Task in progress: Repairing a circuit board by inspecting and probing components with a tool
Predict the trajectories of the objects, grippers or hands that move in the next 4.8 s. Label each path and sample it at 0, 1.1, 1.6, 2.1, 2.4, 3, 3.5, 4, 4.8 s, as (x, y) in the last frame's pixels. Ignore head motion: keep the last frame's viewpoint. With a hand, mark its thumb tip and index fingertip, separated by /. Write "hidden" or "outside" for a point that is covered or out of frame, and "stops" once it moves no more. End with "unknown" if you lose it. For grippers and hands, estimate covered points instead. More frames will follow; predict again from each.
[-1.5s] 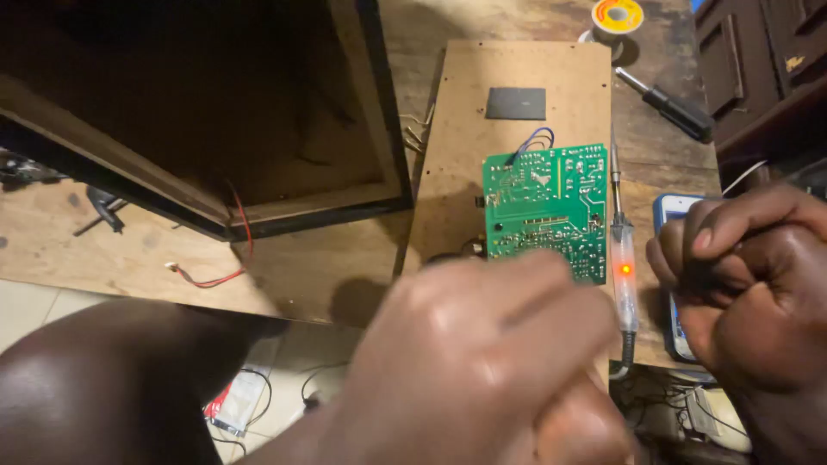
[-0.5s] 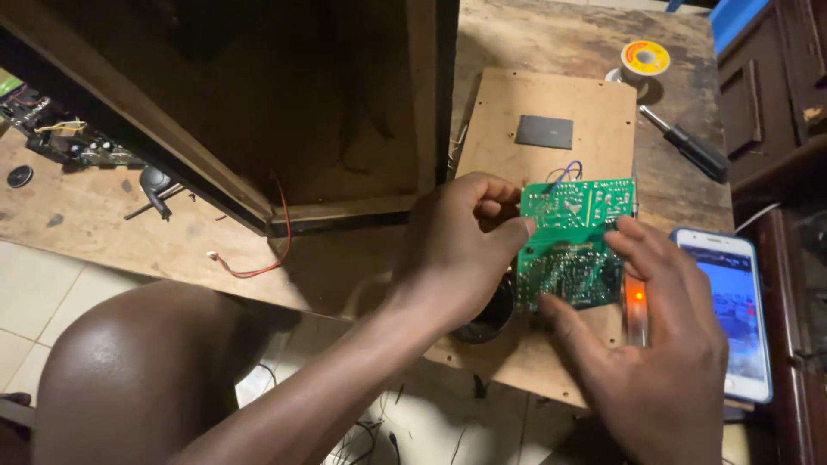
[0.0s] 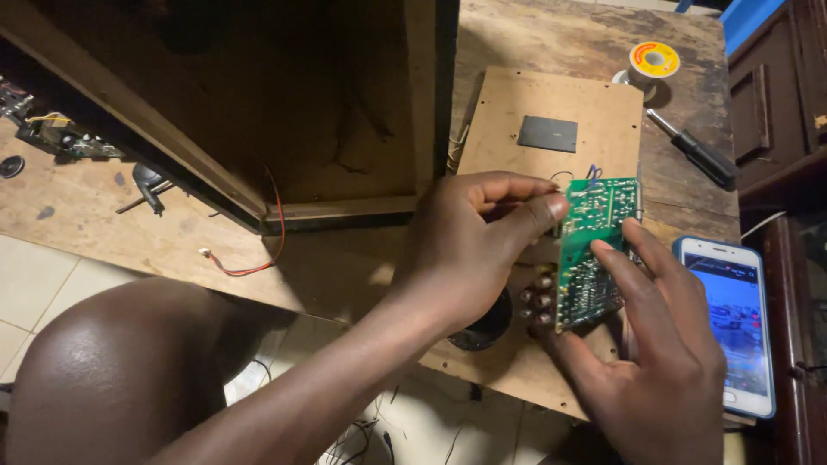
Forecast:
green circuit board: (596, 253) (595, 240) (594, 241) (593, 240) (587, 240) (588, 239) (602, 228) stops
soldering iron with clear handle: (633, 278) (633, 278) (633, 278) (633, 278) (633, 278) (633, 278) (592, 248) (627, 296) (627, 296)
left hand: (563, 203)/(563, 194) (584, 224)/(586, 168) (581, 227)/(586, 173) (581, 229)/(579, 177) (582, 235)/(569, 183) (579, 237)/(570, 173) (591, 227)/(596, 162) (599, 224)/(605, 160) (593, 229)/(600, 164)
right hand: (563, 315)/(600, 247) (598, 307)/(626, 238) (590, 310)/(623, 240) (581, 311)/(617, 248) (567, 306)/(594, 252) (546, 299)/(593, 250) (610, 293)/(637, 224) (612, 281)/(644, 221) (618, 289)/(638, 230)

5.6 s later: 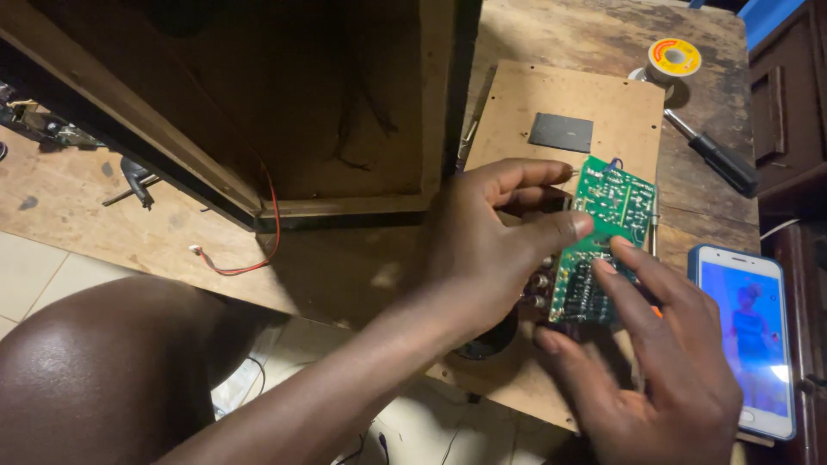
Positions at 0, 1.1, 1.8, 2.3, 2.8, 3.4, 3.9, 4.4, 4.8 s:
green circuit board: (601, 243) (597, 245) (604, 245) (621, 250) (634, 254) stops
soldering iron with clear handle: (655, 278) (667, 283) (713, 332) (700, 343) (753, 361) (689, 366) (688, 368) (693, 368) (697, 370)
left hand: (589, 222)/(573, 175) (584, 205)/(579, 169) (593, 213)/(585, 167) (615, 211)/(615, 174) (626, 215)/(640, 191) (629, 217)/(641, 184) (635, 224)/(649, 196) stops
right hand: (543, 328)/(605, 264) (661, 324)/(699, 282) (707, 388)/(717, 359) (679, 381)/(685, 367) (727, 381)/(719, 383) (672, 386)/(658, 385) (672, 385)/(652, 385) (677, 391)/(693, 373) (666, 401)/(719, 383)

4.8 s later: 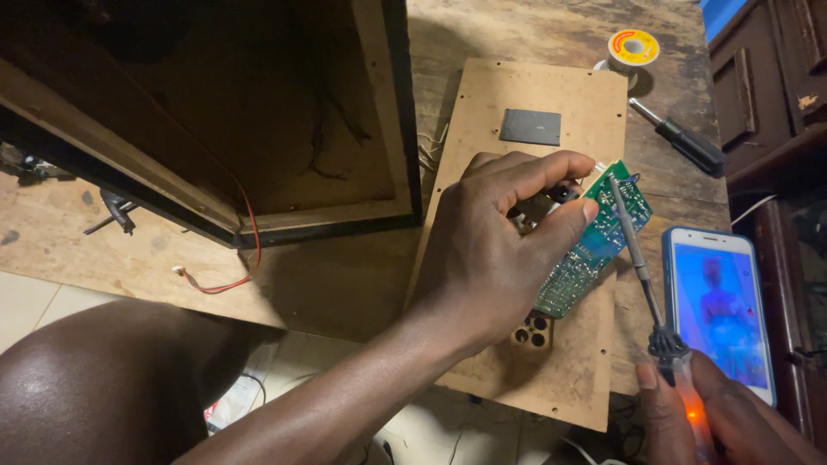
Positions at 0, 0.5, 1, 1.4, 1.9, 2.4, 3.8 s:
soldering iron with clear handle: (667, 346) (684, 357) (685, 356) (676, 354) (677, 354) (679, 356) (652, 351)
left hand: (584, 209)/(596, 180) (588, 211)/(599, 181) (584, 210)/(600, 184) (584, 206)/(601, 180) (582, 208)/(599, 175) (585, 209)/(588, 171) (574, 206)/(579, 134)
right hand: (641, 378)/(689, 356) (663, 387)/(686, 364) (665, 383)/(697, 351) (654, 380)/(695, 353) (644, 392)/(691, 361) (661, 383)/(679, 348) (637, 362)/(609, 352)

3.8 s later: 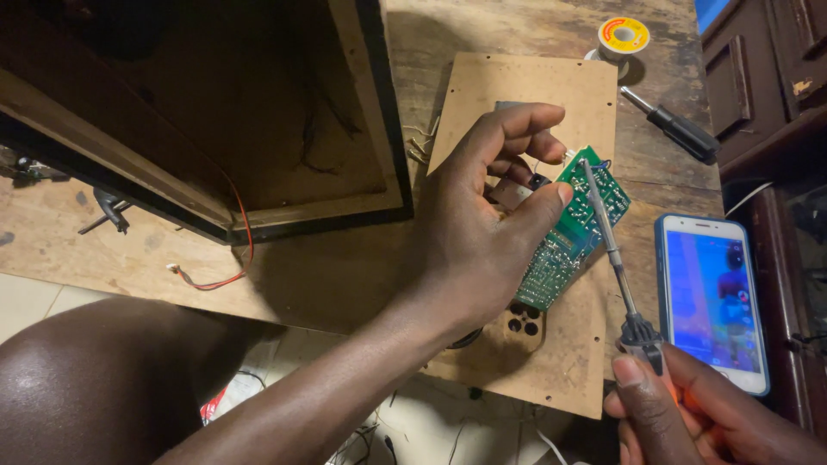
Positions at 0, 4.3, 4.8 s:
green circuit board: (570, 230) (567, 208) (567, 213)
left hand: (558, 193)/(561, 121) (554, 178)/(561, 143) (550, 186)/(558, 149)

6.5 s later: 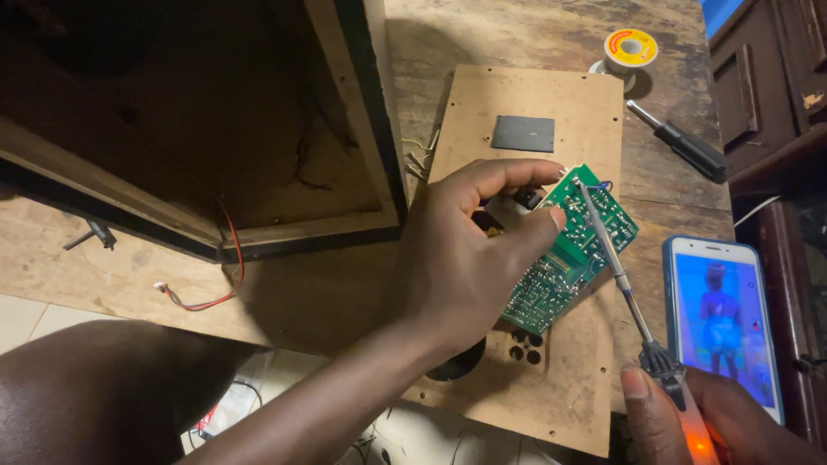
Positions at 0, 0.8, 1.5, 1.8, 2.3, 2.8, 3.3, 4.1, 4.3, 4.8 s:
green circuit board: (569, 251) (565, 251) (567, 252) (567, 252) (570, 252) (565, 249) (569, 247) (572, 274) (608, 270) (641, 266)
soldering iron with clear handle: (659, 362) (655, 368) (653, 373) (655, 370) (658, 373) (670, 345) (681, 315) (646, 303) (694, 298) (744, 304)
left hand: (555, 215)/(564, 178) (553, 215)/(565, 186) (554, 216)/(567, 188) (554, 216)/(567, 187) (557, 218)/(570, 188) (552, 212)/(560, 176) (549, 188)/(555, 161) (578, 206)/(587, 183) (573, 231)/(600, 200) (634, 251)/(619, 193)
right hand: (637, 378)/(641, 372) (627, 380)/(634, 360) (623, 387)/(625, 377) stops

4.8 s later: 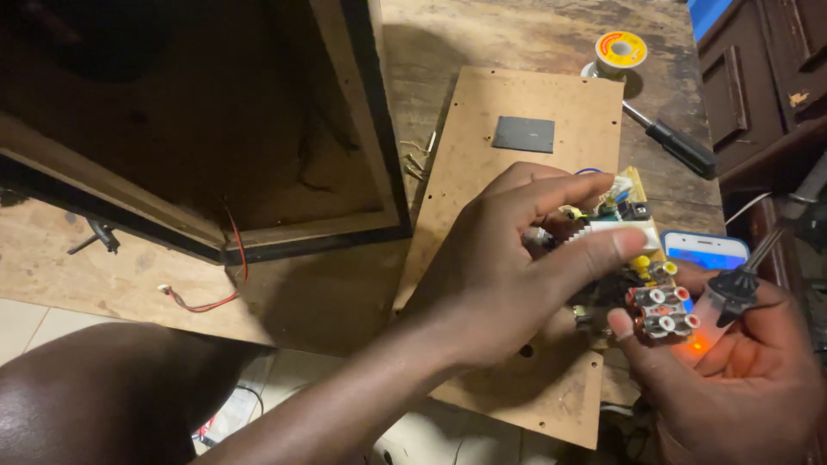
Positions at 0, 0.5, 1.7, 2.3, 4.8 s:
green circuit board: (633, 256) (628, 258) (623, 256) (622, 258) (602, 253)
left hand: (625, 239)/(611, 187) (615, 255)/(613, 189) (605, 251)/(605, 185) (603, 253)/(605, 185) (282, 454)/(273, 451)
right hand: (614, 319)/(692, 280) (607, 319)/(686, 279) (603, 318)/(681, 277) (603, 319)/(681, 281) (651, 354)/(660, 259)

